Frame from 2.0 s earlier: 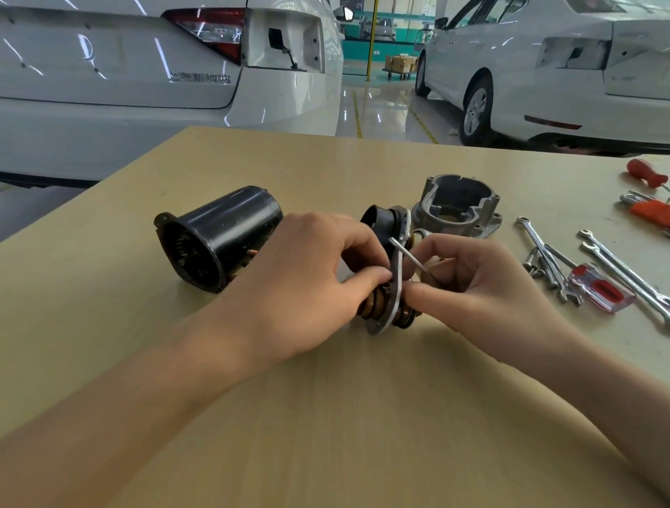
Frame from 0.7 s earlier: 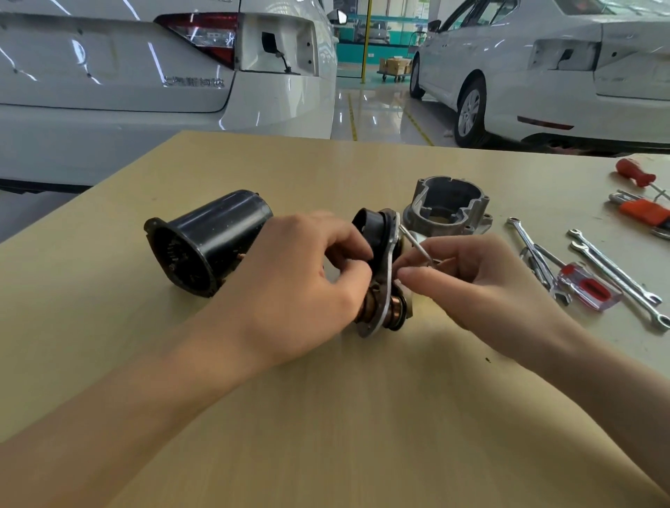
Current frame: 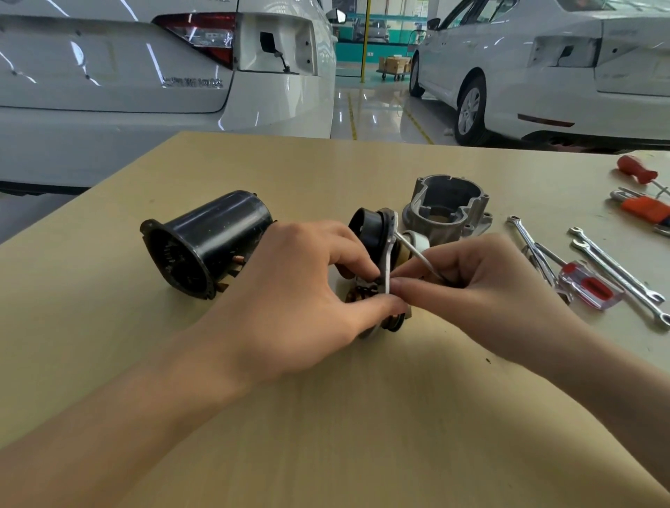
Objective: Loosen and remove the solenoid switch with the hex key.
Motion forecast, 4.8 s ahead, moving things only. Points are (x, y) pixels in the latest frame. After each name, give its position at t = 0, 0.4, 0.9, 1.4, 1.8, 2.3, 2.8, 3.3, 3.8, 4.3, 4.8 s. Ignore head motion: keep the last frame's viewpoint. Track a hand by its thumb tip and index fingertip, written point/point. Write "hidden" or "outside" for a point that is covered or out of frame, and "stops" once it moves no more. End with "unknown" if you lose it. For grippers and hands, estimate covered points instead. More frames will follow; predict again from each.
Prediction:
small L-shaped hex key: (424, 260) (420, 256) (397, 251) (405, 275) (396, 277) (396, 272) (396, 274) (401, 262) (407, 262) (403, 272) (413, 260)
left hand: (424, 309)/(397, 285) (423, 316)/(397, 282) (430, 320)/(398, 282) (376, 284)/(393, 282) (378, 286)/(381, 294) (372, 295)/(386, 294) (373, 286)/(389, 286) (377, 284)/(393, 286) (385, 281)/(396, 294) (377, 277)/(388, 288) (377, 280)/(392, 292)
right hand: (385, 285)/(373, 291) (383, 291)/(383, 294) (386, 283)/(371, 290) (371, 289)/(376, 290) (382, 294)/(385, 293) (381, 292)/(377, 291) (380, 290)/(382, 293) (376, 278)/(374, 291) (376, 283)/(374, 293) (374, 290)/(391, 298) (381, 295)/(387, 291)

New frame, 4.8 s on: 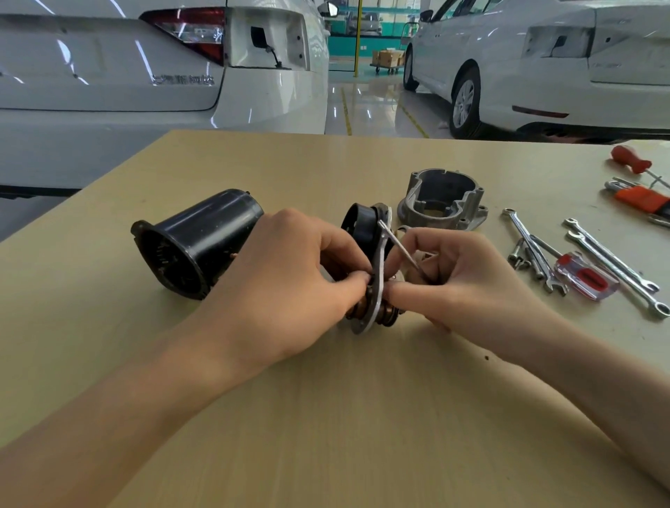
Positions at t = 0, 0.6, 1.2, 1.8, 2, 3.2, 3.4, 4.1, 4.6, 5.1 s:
starter drive assembly with metal plate: (375, 267) (375, 269) (411, 294) (414, 300) (414, 299) (382, 267) (382, 266) (377, 262) (372, 260) (369, 253)
small L-shaped hex key: (408, 256) (405, 265) (436, 269) (450, 283) (449, 281) (437, 316) (437, 316) (423, 316) (414, 317) (404, 312)
left hand: (373, 277)/(388, 288) (378, 281)/(391, 289) (438, 346)/(435, 318) (410, 314)/(417, 310) (410, 308)/(414, 306) (393, 301)/(371, 289) (390, 299)/(368, 289) (379, 299)/(363, 289) (370, 291)/(358, 281) (362, 268)/(362, 255)
right hand: (377, 292)/(383, 288) (367, 290)/(378, 301) (427, 296)/(447, 315) (462, 344)/(430, 326) (453, 348)/(423, 322) (399, 300)/(394, 326) (399, 300)/(393, 323) (421, 330)/(412, 335) (424, 345)/(413, 341) (383, 316)/(382, 326)

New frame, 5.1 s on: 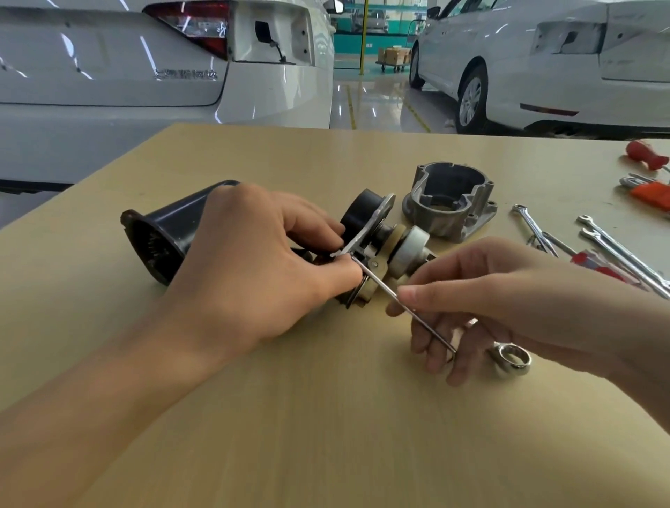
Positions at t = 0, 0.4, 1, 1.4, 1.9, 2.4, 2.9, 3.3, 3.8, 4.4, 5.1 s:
starter drive assembly with metal plate: (373, 247) (374, 246) (374, 245) (374, 246) (373, 247) (370, 246) (361, 244) (359, 245) (360, 246) (374, 252) (376, 253)
small L-shaped hex key: (410, 311) (403, 306) (408, 290) (399, 299) (404, 289) (408, 277) (397, 256) (394, 254) (396, 251) (418, 296) (412, 302)
left hand: (365, 262)/(365, 249) (365, 254)/(367, 238) (366, 254)/(366, 243) (381, 259)/(368, 245) (382, 262)/(368, 252) (367, 262)/(366, 246) (358, 274)/(371, 256) (358, 290)/(380, 248) (362, 290)/(381, 251) (377, 288)/(372, 264) (367, 303)/(359, 271)
right hand: (387, 315)/(386, 326) (391, 323)/(392, 322) (401, 281)/(395, 315) (380, 308)/(394, 311) (379, 292)/(388, 310) (381, 287)/(408, 293) (347, 264)/(334, 264) (342, 266)/(331, 272) (347, 271)/(342, 279) (393, 293)/(384, 320) (391, 299)/(383, 327)

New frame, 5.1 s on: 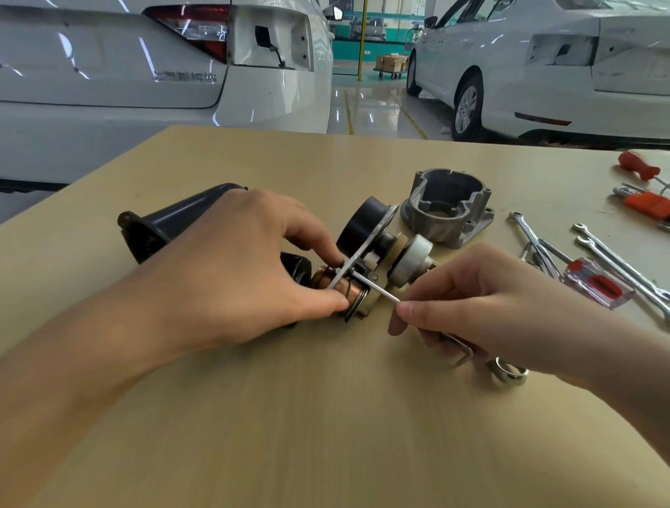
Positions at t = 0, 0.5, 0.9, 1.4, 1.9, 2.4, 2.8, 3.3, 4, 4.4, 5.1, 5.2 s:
starter drive assembly with metal plate: (373, 259) (373, 258) (373, 258) (386, 256) (384, 253) (395, 251) stops
small L-shaped hex key: (408, 308) (406, 305) (407, 306) (418, 277) (437, 271) (435, 252) (432, 246) (430, 242) (425, 242) (419, 248) (429, 204) (428, 200)
left hand: (363, 309)/(356, 277) (370, 298)/(363, 269) (368, 295)/(365, 274) (400, 218)/(388, 217) (411, 211)/(386, 182) (400, 273)/(394, 200) (406, 275)/(394, 198) (416, 287)/(396, 204) (394, 266)/(385, 210) (393, 273)/(385, 214) (421, 286)/(389, 219) (405, 276)/(387, 219)
right hand: (387, 305)/(379, 333) (383, 311)/(376, 323) (401, 305)/(383, 328) (410, 279)/(399, 301) (415, 267)/(401, 287) (421, 259)/(412, 263) (426, 262)/(419, 266) (433, 242)/(412, 281) (434, 241)/(402, 264) (413, 264)/(416, 266) (389, 202)/(387, 249) (383, 207)/(389, 248)

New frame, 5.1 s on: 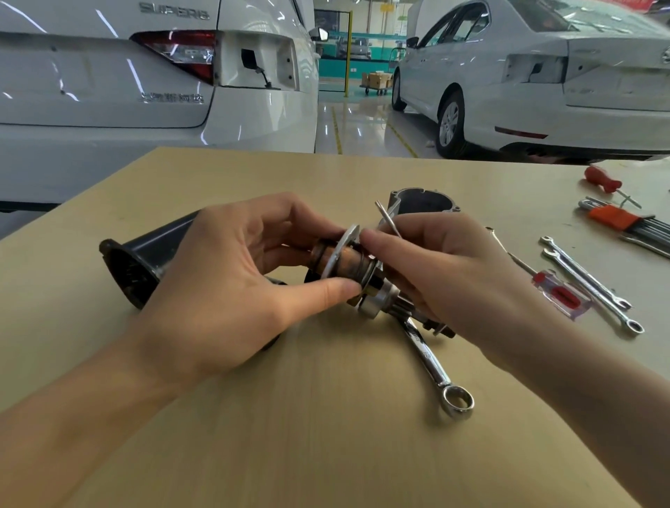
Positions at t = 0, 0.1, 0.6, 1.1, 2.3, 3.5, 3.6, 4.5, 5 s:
small L-shaped hex key: (395, 228) (391, 225) (394, 218) (391, 219) (386, 224) (397, 224) (400, 224) (558, 221) (539, 242)
left hand: (383, 308)/(354, 246) (367, 300)/(353, 245) (364, 300)/(353, 245) (374, 304)/(360, 246) (389, 311)/(363, 251) (372, 303)/(359, 254) (373, 301)/(357, 253) (368, 295)/(357, 232) (375, 334)/(381, 270)
right hand: (358, 227)/(358, 271) (353, 231)/(358, 271) (352, 246)/(412, 269) (350, 241)/(383, 282) (361, 250)/(392, 282) (358, 244)/(370, 274) (361, 247)/(372, 279) (506, 239)/(521, 244) (494, 265)/(513, 272)

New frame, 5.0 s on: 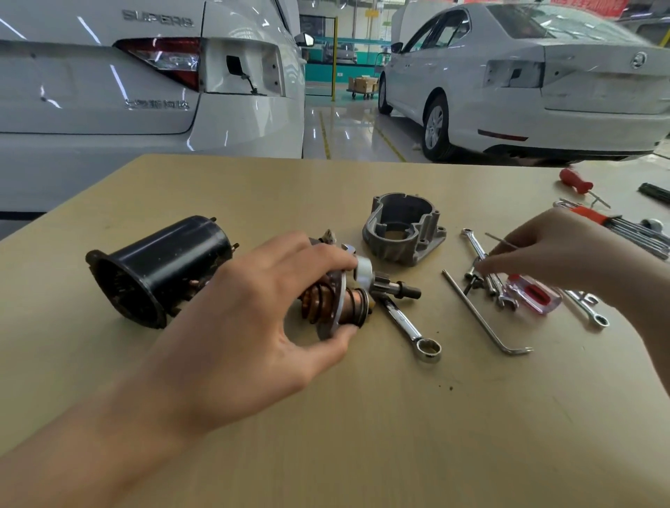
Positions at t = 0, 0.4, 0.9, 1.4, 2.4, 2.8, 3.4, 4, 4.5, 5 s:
starter drive assembly with metal plate: (345, 288) (344, 303) (336, 305) (345, 301) (336, 285) (351, 284) (351, 286) (349, 286) stops
small L-shaped hex key: (507, 243) (488, 242) (488, 257) (489, 283) (489, 283) (489, 283) (490, 299) (480, 243) (402, 237) (391, 250)
left hand: (355, 334)/(359, 273) (355, 384)/(362, 340) (295, 231)/(307, 214) (366, 398)/(344, 218) (328, 347)/(318, 278) (327, 357)/(324, 313) (322, 369)/(320, 328) (293, 352)/(320, 319) (291, 357)/(322, 307) (351, 345)/(310, 286)
right hand: (470, 266)/(488, 272) (498, 255)/(499, 262) (429, 251)/(409, 238) (374, 302)/(343, 262) (356, 304)/(351, 293) (495, 308)/(501, 304) (477, 324)/(483, 317) (476, 247)/(486, 258) (430, 199)/(428, 218) (414, 211)/(410, 228)

